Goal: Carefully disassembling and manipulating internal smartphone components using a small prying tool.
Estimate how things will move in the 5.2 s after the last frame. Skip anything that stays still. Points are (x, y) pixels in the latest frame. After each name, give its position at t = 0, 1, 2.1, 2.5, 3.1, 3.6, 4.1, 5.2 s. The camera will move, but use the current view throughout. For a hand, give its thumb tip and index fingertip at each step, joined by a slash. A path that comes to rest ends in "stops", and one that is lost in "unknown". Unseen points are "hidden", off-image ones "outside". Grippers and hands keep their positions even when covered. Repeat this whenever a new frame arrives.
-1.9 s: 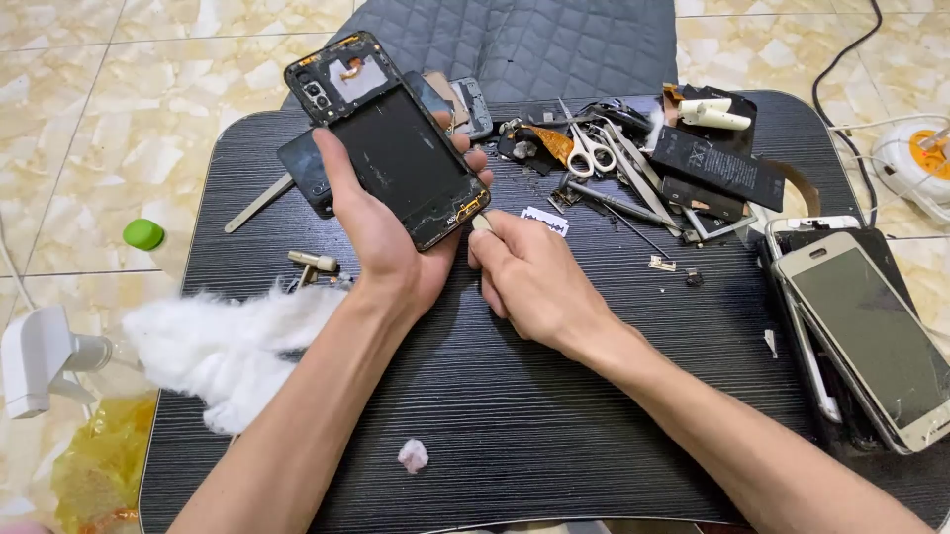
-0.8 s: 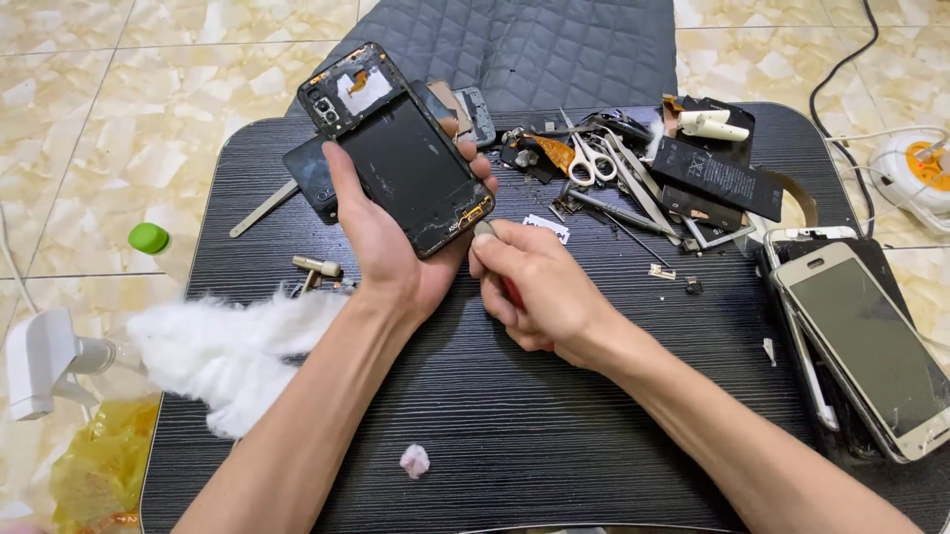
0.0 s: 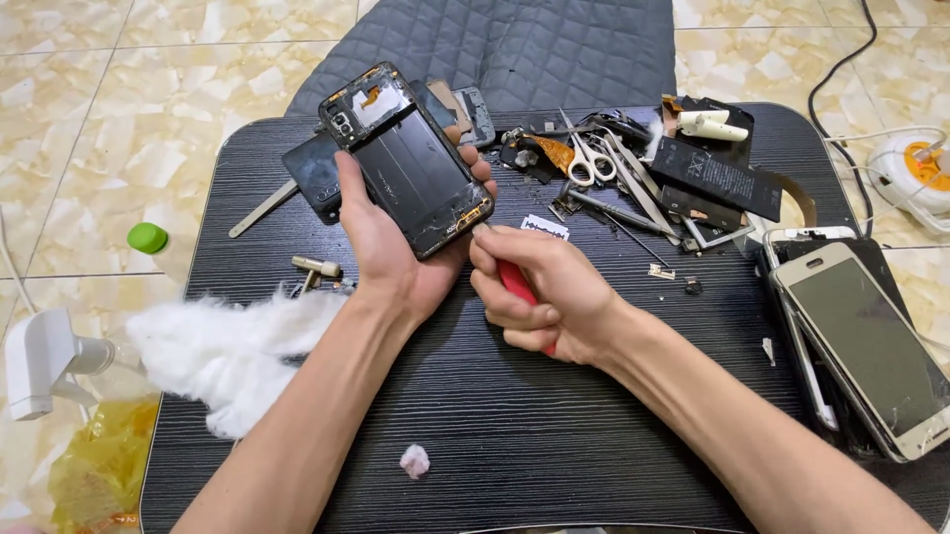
red-handled prying tool: (514, 280) (511, 271) (495, 253) (488, 275) (481, 260) (498, 280) (480, 256) (498, 287)
right hand: (483, 229)/(494, 268) (487, 226)/(490, 258) (483, 232)/(485, 268) (471, 240)/(468, 272) (474, 237)/(469, 278) (476, 239)/(476, 269) (469, 243)/(473, 282) (473, 237)/(492, 283)

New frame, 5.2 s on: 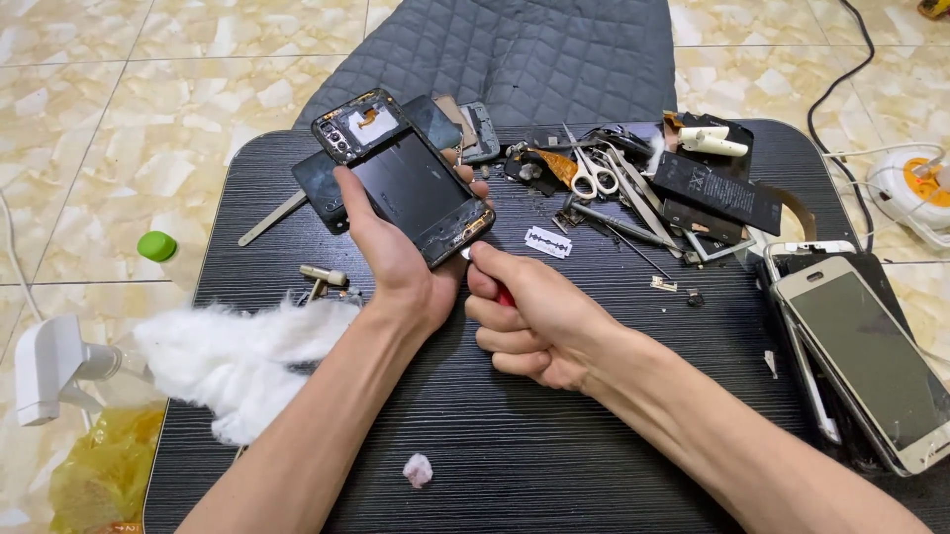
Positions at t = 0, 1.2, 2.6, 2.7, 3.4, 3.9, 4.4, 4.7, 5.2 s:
black smartphone with back removed: (404, 177) (398, 167) (465, 157) (482, 135) (408, 169) (404, 168) (382, 161) (380, 164) (389, 172)
red-handled prying tool: (502, 294) (462, 270) (570, 217) (561, 245) (510, 259) (503, 267) (502, 268) (509, 272) (496, 269)
left hand: (333, 170)/(444, 153) (325, 160)/(443, 137) (423, 137)/(483, 121) (428, 147)/(486, 149) (330, 153)/(425, 118) (324, 152)/(416, 115) (297, 149)/(409, 121) (293, 157)/(399, 121) (302, 162)/(420, 134)
right hand: (477, 245)/(496, 290) (464, 258)/(471, 317) (521, 210)/(532, 211) (510, 221)/(528, 210) (486, 255)/(488, 246) (476, 258)/(484, 258) (474, 258)/(487, 261) stops

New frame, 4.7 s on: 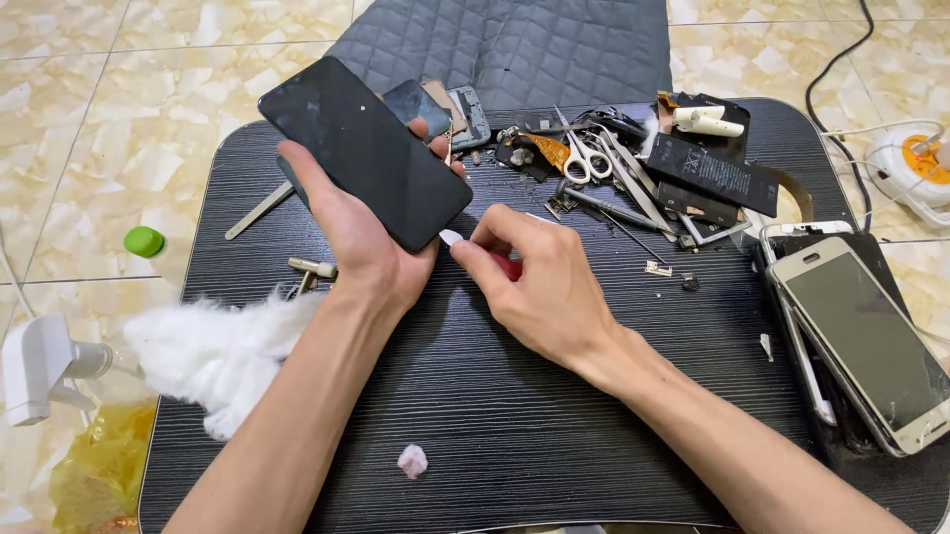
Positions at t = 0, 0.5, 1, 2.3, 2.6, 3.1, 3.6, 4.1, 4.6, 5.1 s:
black smartphone with back removed: (367, 154) (376, 163) (378, 171) (389, 162) (398, 160) (403, 153) (418, 159) (401, 158) (402, 155) (451, 159)
red-handled prying tool: (500, 263) (487, 259) (495, 267) (520, 252) (520, 251) (533, 228) (521, 210) (521, 214) (537, 225) (541, 203)
left hand: (275, 148)/(385, 110) (287, 153)/(407, 123) (293, 146)/(383, 117) (405, 115)/(389, 159) (428, 122)/(386, 160) (370, 140)/(372, 160) (379, 145)/(386, 164) (358, 148)/(372, 169) (362, 143)/(372, 166) (428, 141)/(422, 155)
right hand: (463, 252)/(481, 261) (459, 254)/(478, 260) (463, 262)/(479, 265) (486, 224)/(489, 247) (482, 222)/(490, 233) (499, 208)/(506, 218) (514, 197)/(504, 221) (516, 208)/(505, 231) (510, 213)/(499, 238) (517, 194)/(502, 224)

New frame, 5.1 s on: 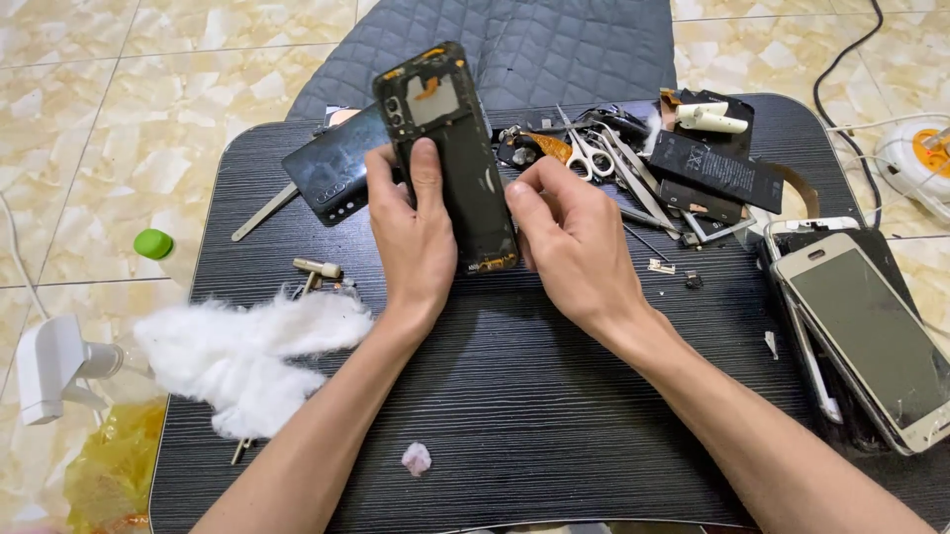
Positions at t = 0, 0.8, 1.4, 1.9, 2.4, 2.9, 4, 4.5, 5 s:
black smartphone with back removed: (451, 159) (475, 171) (485, 162) (484, 162) (489, 155) (496, 161) stops
red-handled prying tool: (540, 202) (560, 189) (565, 194) (561, 207) (565, 186) (571, 204) (579, 166) (587, 179) (587, 181)
left hand: (427, 142)/(423, 156) (464, 146)/(451, 158) (535, 205)/(433, 114) (525, 230)/(431, 107) (532, 226)/(448, 116) (525, 233)/(454, 120) (531, 237)/(452, 118) (527, 238)/(448, 118) (526, 243)/(450, 121)
right hand: (516, 193)/(502, 223) (538, 180)/(522, 203) (543, 178)/(532, 196) (538, 183)/(537, 199) (541, 173)/(533, 195) (547, 175)/(546, 193) (565, 158)/(552, 178) (561, 163)/(548, 184) (561, 168)/(548, 189)

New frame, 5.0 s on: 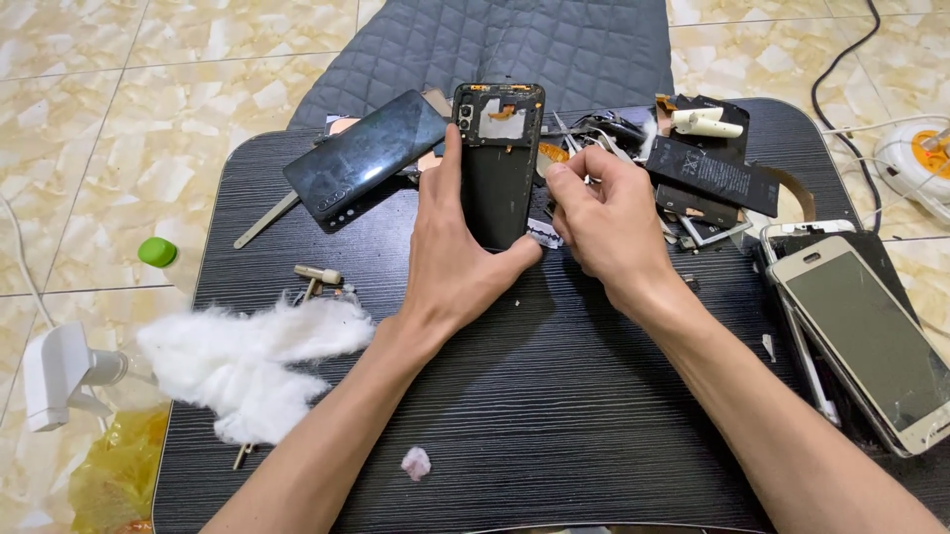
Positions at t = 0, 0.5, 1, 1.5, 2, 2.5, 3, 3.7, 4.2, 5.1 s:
red-handled prying tool: (585, 182) (584, 173) (587, 197) (587, 178) (586, 196) (586, 181) (588, 178) (572, 207) (587, 191) (590, 190)
left hand: (524, 244)/(449, 123) (521, 247)/(455, 127) (523, 249)/(458, 122) (527, 251)/(465, 124) (525, 252)/(462, 125) (529, 251)/(462, 125) (531, 261)/(464, 139) (521, 254)/(468, 135) (517, 257)/(467, 141) (525, 255)/(467, 143)

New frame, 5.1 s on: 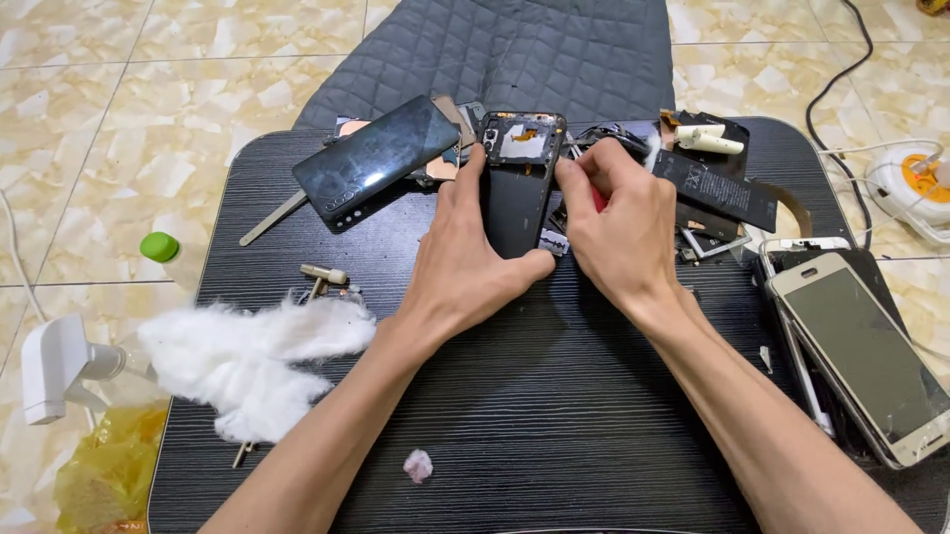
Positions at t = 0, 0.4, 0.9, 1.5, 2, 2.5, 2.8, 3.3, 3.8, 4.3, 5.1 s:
black smartphone with back removed: (520, 184) (516, 185) (513, 182) (511, 178) (511, 178) (507, 180) (512, 181) (504, 182) (505, 177) (493, 176) (504, 176)
red-handled prying tool: (597, 197) (579, 177) (593, 196) (588, 181) (587, 179) (584, 185) (587, 180) (570, 183) (601, 205) (590, 185) (592, 187)
left hand: (531, 260)/(477, 148) (529, 258)/(469, 144) (537, 255)/(470, 143) (528, 253)/(464, 139) (526, 259)/(462, 136) (524, 260)/(459, 139) (535, 261)/(463, 136) (528, 259)/(461, 144) (530, 249)/(467, 146) (524, 237)/(456, 148) (528, 246)/(462, 140)
right hand: (568, 167)/(565, 184) (568, 165)/(559, 190) (566, 169)/(564, 185) (565, 164)/(558, 189) (563, 173)/(555, 194) (560, 180)/(545, 187) (563, 178)/(557, 192) (554, 183)/(539, 193) (575, 184)/(557, 204) (563, 173)/(550, 167) (567, 172)/(555, 163)

